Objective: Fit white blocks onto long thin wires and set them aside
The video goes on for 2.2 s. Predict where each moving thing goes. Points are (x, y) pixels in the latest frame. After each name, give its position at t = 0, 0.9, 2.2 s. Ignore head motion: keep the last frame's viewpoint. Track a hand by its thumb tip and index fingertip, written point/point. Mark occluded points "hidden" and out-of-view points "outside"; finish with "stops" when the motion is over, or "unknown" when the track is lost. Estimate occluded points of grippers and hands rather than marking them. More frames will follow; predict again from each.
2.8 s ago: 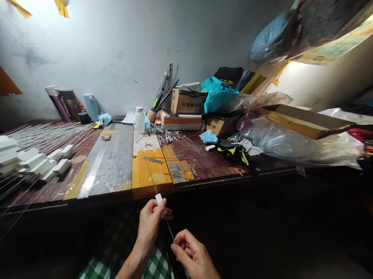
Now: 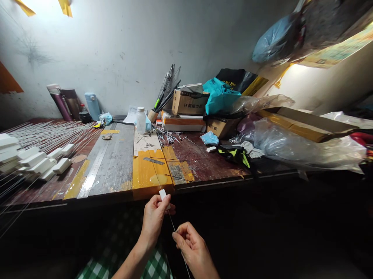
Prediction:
small white block: (163, 195) (166, 194) (154, 235)
long thin wire: (170, 218) (174, 211) (171, 225)
left hand: (170, 194)/(169, 202) (173, 193)/(176, 194) (152, 243)/(160, 235)
right hand: (174, 230)/(176, 238) (194, 247)/(191, 252) (183, 216)/(177, 212)

